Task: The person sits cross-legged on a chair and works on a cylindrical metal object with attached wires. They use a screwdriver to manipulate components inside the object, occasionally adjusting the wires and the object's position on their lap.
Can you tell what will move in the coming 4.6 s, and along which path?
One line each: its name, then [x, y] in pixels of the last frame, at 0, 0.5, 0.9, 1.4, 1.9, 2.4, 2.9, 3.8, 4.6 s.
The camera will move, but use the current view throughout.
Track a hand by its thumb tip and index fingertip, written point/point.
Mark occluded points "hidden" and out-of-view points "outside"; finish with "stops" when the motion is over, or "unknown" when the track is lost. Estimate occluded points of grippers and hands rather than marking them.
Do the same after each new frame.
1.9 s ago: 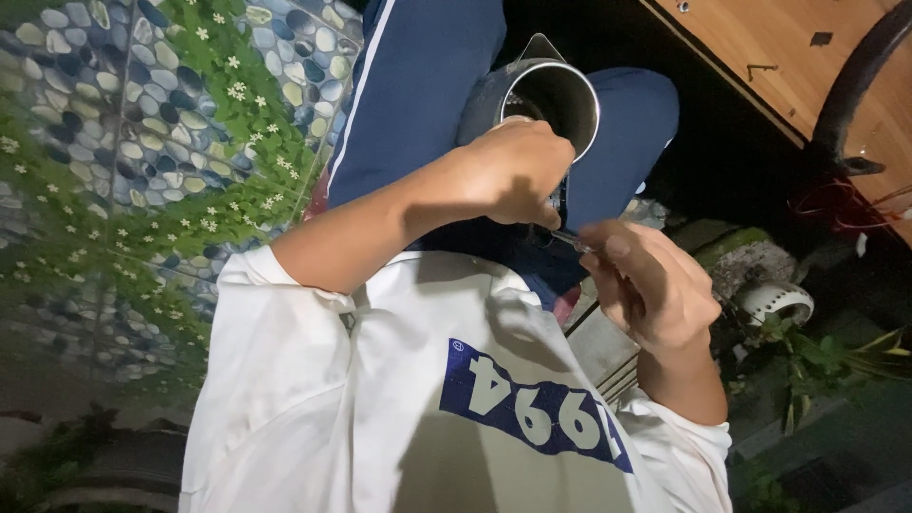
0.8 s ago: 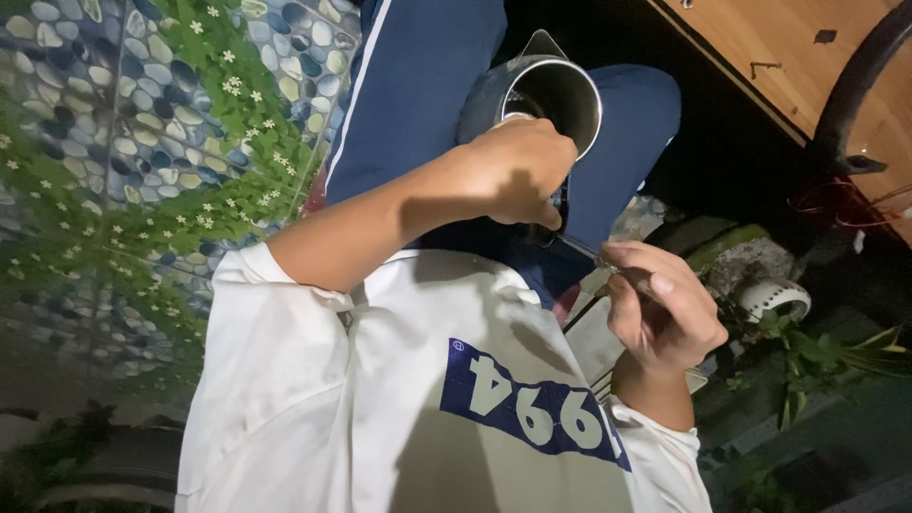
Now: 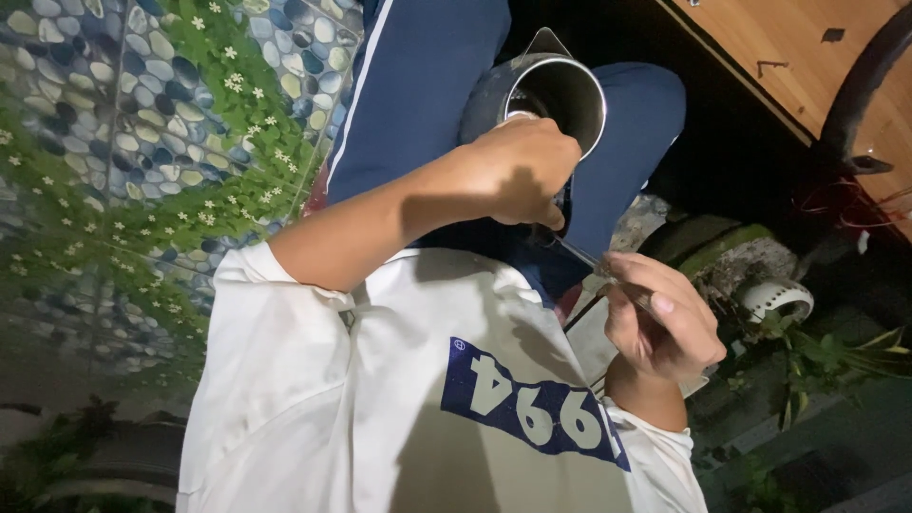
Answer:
clear-handled tester screwdriver: [604, 271] [599, 267] [597, 267] [599, 272] [656, 300] [648, 309] [634, 275] [626, 275] [610, 277]
left hand: [564, 228]/[536, 198] [566, 227]/[538, 193] [565, 225]/[532, 201] [553, 228]/[538, 184] [548, 231]/[545, 170] [554, 220]/[545, 170] [556, 217]/[555, 156] stops
right hand: [609, 295]/[647, 296] [602, 289]/[638, 290] [597, 291]/[627, 292] [599, 285]/[625, 284] [653, 303]/[710, 304] [650, 305]/[713, 321] [629, 274]/[693, 286] [623, 272]/[681, 284] [588, 259]/[628, 262]

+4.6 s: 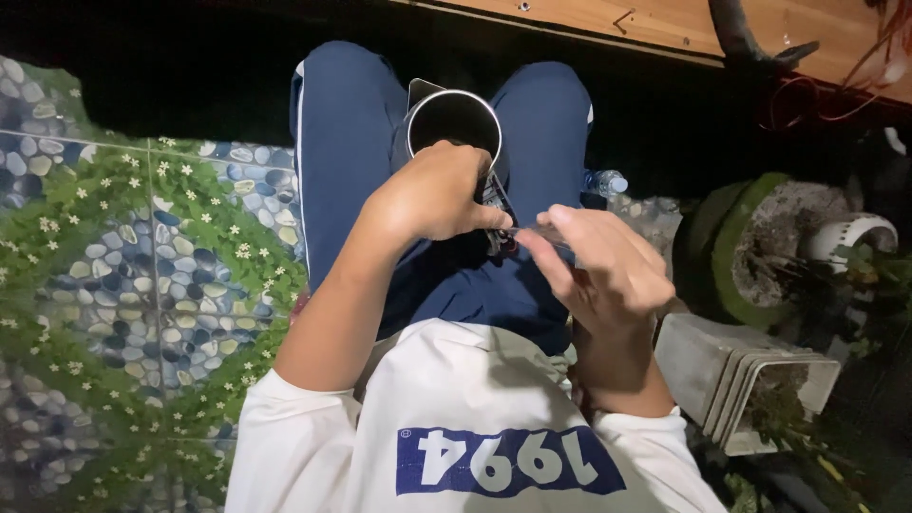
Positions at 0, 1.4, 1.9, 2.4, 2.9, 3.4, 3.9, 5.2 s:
clear-handled tester screwdriver: [544, 232] [536, 232] [523, 234] [509, 236] [504, 233] [494, 230] [520, 220] [516, 233]
left hand: [504, 226]/[483, 177] [499, 226]/[477, 176] [450, 206]/[464, 204] [474, 219]/[460, 204] [501, 224]/[462, 200] [476, 213]/[464, 203] [509, 230]/[469, 197] [508, 229]/[468, 200]
right hand: [521, 228]/[546, 206] [519, 229]/[530, 201] [501, 240]/[473, 223] [496, 240]/[475, 229] [511, 237]/[504, 222] [486, 246]/[491, 208] [529, 227]/[532, 196] [532, 242]/[529, 224]

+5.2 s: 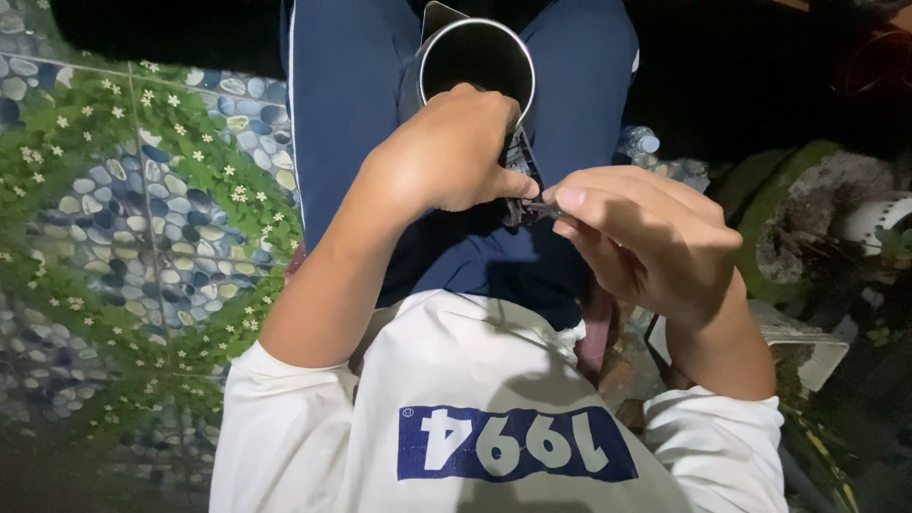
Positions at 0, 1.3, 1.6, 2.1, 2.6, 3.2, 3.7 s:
clear-handled tester screwdriver: [550, 208] [543, 207] [531, 207] [532, 215] [544, 214] [575, 211] [561, 204]
right hand: [567, 219]/[569, 199] [561, 218]/[563, 200] [540, 215]/[528, 192] [522, 234]/[525, 189] [544, 214]/[553, 199] [562, 232]/[597, 186] [585, 191]/[583, 171]

